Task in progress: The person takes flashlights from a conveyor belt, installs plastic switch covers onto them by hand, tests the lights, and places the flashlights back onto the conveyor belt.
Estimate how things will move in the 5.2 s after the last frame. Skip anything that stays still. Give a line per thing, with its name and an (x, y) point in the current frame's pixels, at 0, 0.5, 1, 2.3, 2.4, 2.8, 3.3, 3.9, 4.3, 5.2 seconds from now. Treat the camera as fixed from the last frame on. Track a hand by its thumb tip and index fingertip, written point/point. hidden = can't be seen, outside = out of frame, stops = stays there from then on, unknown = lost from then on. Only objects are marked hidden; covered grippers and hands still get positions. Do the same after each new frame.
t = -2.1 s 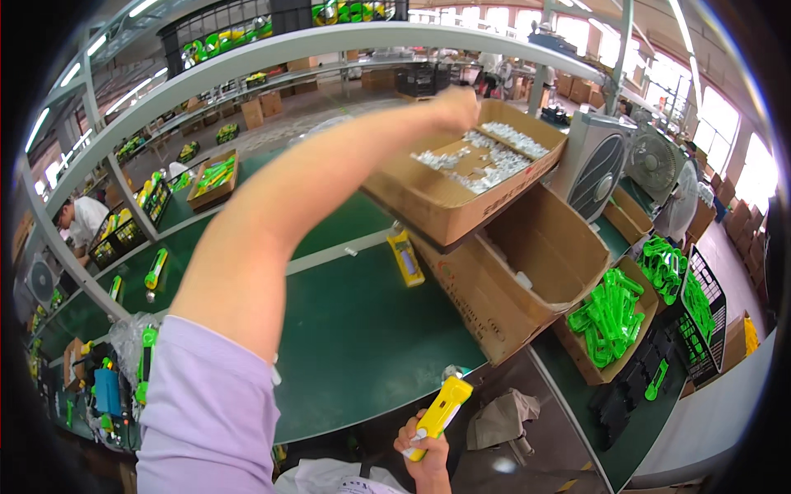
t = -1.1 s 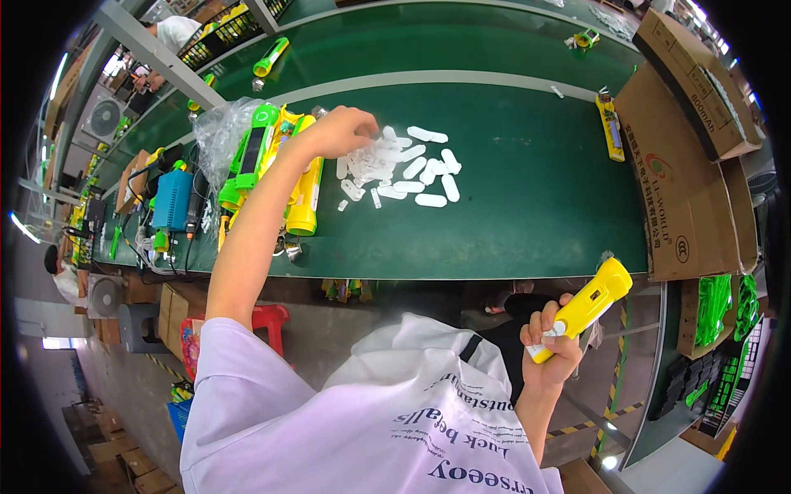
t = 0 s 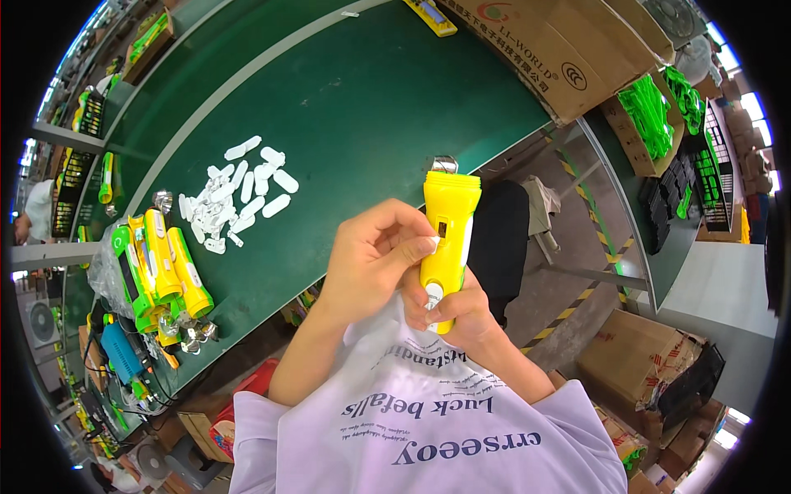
yellow and green flashlight: (447, 247) (449, 255) (447, 253) (432, 263) (431, 263) (429, 263) (427, 262) (386, 263) (270, 137) (155, 97)
small white switch cover: (436, 240) (440, 245) (439, 241) (420, 250) (418, 252) (419, 252) (417, 249) hidden hidden hidden
left hand: (430, 245)/(426, 238) (434, 252)/(432, 243) (435, 245)/(421, 219) (416, 243)/(442, 227) (415, 241)/(439, 226) (412, 244)/(432, 230) (410, 238)/(431, 230) (386, 288)/(368, 224) (264, 179)/(257, 172) (223, 6)/(195, 18)
right hand: (434, 316)/(416, 270) (433, 329)/(413, 277) (432, 322)/(416, 283) (424, 332)/(406, 285) (423, 331)/(406, 284) (423, 331)/(402, 278) (424, 326)/(400, 276) (425, 260)/(406, 239) (458, 172)/(455, 128) (455, 171)/(453, 161)

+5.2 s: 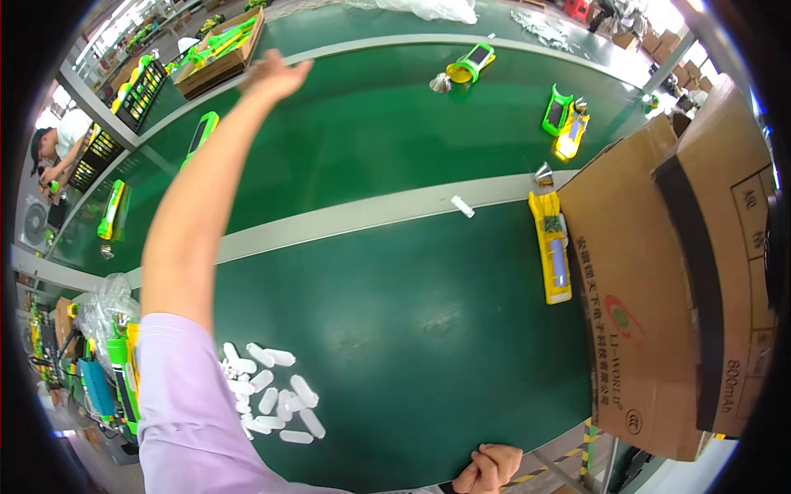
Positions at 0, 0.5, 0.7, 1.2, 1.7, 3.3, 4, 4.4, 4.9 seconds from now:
yellow and green flashlight: (472, 62) (472, 53) (469, 54) outside outside outside outside outside outside
left hand: (308, 63)/(272, 59) (467, 73)/(452, 62) (456, 70)/(445, 60) outside/(434, 491) outside outside outside outside outside
right hand: (476, 460)/(480, 453) (468, 464)/(471, 454) (475, 462)/(476, 452) (483, 464)/(469, 456) outside outside outside outside outside/(444, 493)

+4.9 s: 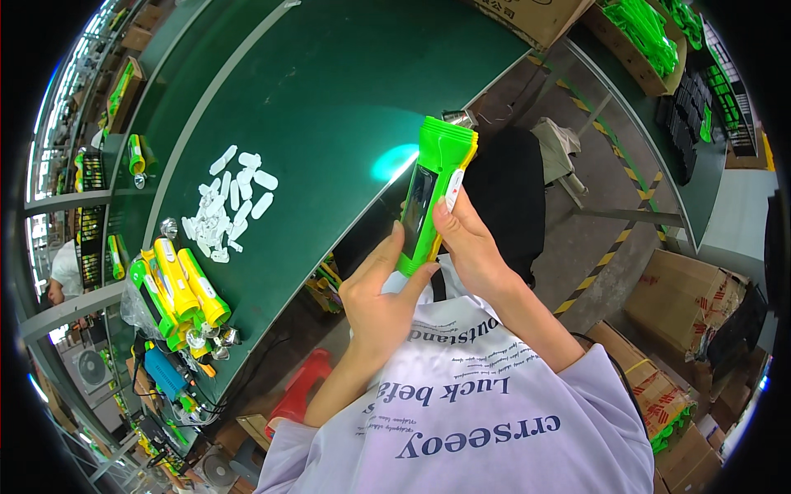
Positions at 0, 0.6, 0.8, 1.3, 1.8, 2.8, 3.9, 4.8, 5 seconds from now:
yellow and green flashlight: (433, 198) (434, 199) (434, 195) (483, 203) (493, 202) (503, 208) (486, 222) (480, 227) (478, 228)
white oval plastic cover: (262, 205) (262, 205) (262, 205) (262, 205) (262, 205) (267, 209) (290, 202) (452, 221) (457, 217)
left hand: (426, 267)/(393, 223) (432, 267)/(401, 228) (428, 259)/(400, 224) (470, 268)/(458, 239) (258, 213)/(253, 206) (265, 221)/(266, 212) (292, 216)/(286, 188) (453, 241)/(449, 211) (456, 239)/(452, 206)
right hand: (436, 198)/(418, 172) (417, 215)/(415, 177) (420, 206)/(416, 178) (448, 220)/(466, 191) (471, 211)/(481, 189) (479, 223)/(491, 195) (462, 245)/(470, 205) (454, 255)/(460, 208) (453, 255)/(458, 206)

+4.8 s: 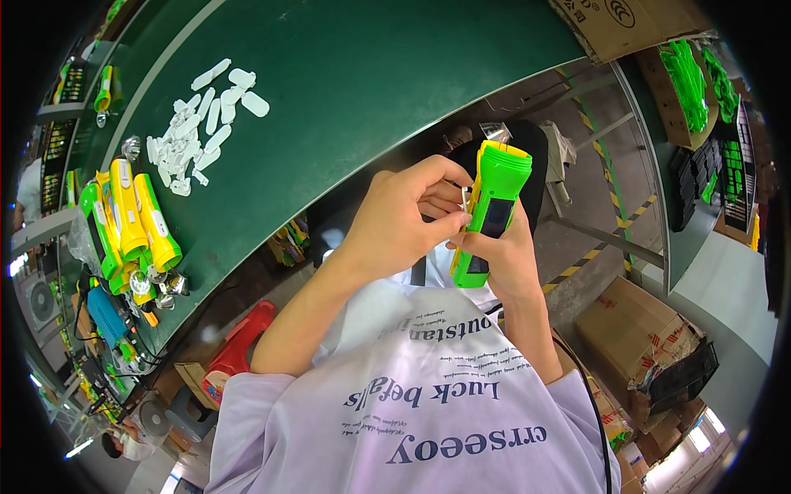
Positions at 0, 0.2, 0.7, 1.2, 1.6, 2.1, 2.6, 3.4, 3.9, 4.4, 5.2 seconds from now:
yellow and green flashlight: (491, 215) (488, 215) (490, 219) (478, 228) (476, 234) (464, 233) (437, 226) (455, 197) (447, 201) (435, 218) (431, 240)
white oval plastic cover: (466, 200) (471, 198) (475, 203) (465, 214) (468, 220) (464, 224) (453, 215) hidden hidden (454, 206) (448, 225)
small white switch cover: hidden hidden hidden hidden hidden hidden hidden hidden hidden (429, 193) (420, 216)
left hand: (463, 223)/(466, 189) (467, 221)/(471, 185) (461, 222)/(463, 215) (478, 220)/(463, 220) (477, 211)/(455, 220) (447, 192)/(487, 191) (442, 184)/(459, 186) (160, 171)/(158, 164) (172, 161)/(170, 155) (417, 195)/(419, 186) (418, 208)/(390, 169)
right hand: (456, 238)/(472, 188) (454, 237)/(471, 186) (459, 247)/(469, 201) (450, 258)/(462, 199) (448, 263)/(453, 239) (442, 255)/(449, 240) (418, 249)/(425, 237) (457, 236)/(440, 192) (440, 264)/(417, 204) (430, 287)/(401, 228) (427, 307)/(398, 259)

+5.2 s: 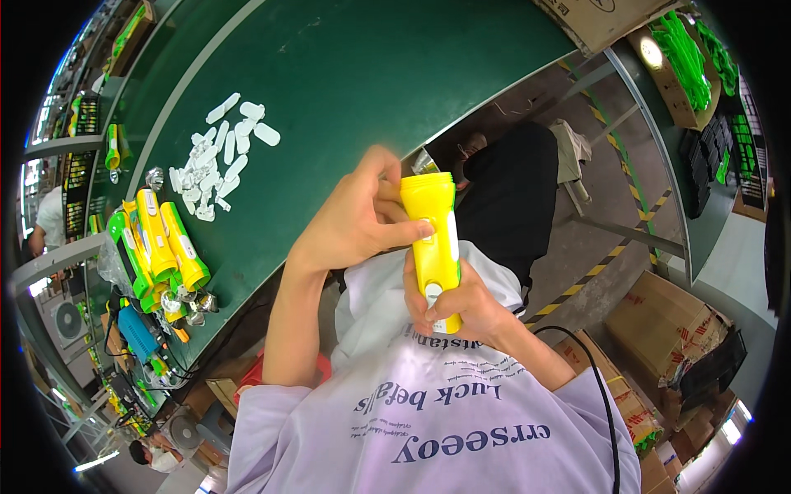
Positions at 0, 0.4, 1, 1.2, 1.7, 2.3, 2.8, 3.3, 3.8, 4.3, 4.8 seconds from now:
yellow and green flashlight: (435, 251) (440, 244) (443, 235) (442, 235) (439, 237) (401, 248) (155, 91) (146, 93) stops
white oval plastic cover: (452, 235) (460, 229) (461, 223) (460, 221) (455, 223) hidden hidden hidden hidden hidden hidden
small white switch cover: (426, 228) (438, 214) (443, 207) (440, 205) (435, 207) hidden hidden hidden hidden hidden hidden
left hand: (424, 221)/(395, 187) (445, 219)/(414, 193) (436, 213)/(425, 203) (430, 206)/(421, 199) (431, 204)/(421, 205) (384, 280)/(374, 199) (152, 116)/(148, 116) (164, 44)/(133, 56) outside outside outside
right hand: (438, 314)/(410, 270) (432, 303)/(410, 265) (441, 280)/(423, 258) (438, 280)/(422, 258) (437, 282)/(420, 262) (453, 256)/(430, 229) (477, 82)/(477, 37) (472, 100)/(466, 86) (474, 111)/(467, 95) (468, 109)/(461, 96) (469, 108)/(460, 95)

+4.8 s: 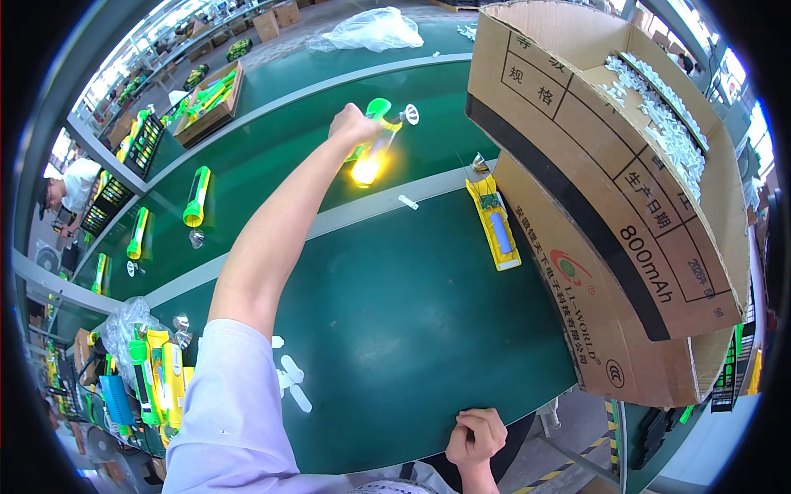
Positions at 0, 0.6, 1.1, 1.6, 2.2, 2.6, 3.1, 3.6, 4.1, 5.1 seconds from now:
yellow and green flashlight: (372, 140) (363, 141) (429, 445) outside outside outside outside outside outside outside
white oval plastic cover: (268, 397) (268, 397) (268, 397) (268, 397) (268, 397) (268, 397) (268, 397) (268, 397) (269, 390) (316, 421)
left hand: (386, 128)/(363, 124) (378, 142)/(358, 130) (405, 431)/(413, 381) outside/(400, 475) outside/(398, 479) outside/(402, 475) outside/(404, 490) outside (267, 398)/(263, 386) (311, 429)/(321, 430)
right hand: (467, 424)/(464, 419) (466, 420)/(462, 416) (437, 441)/(436, 397) outside/(400, 469) outside/(389, 486) outside/(386, 484) outside/(414, 473) outside/(410, 480) outside/(437, 475) outside/(436, 469)

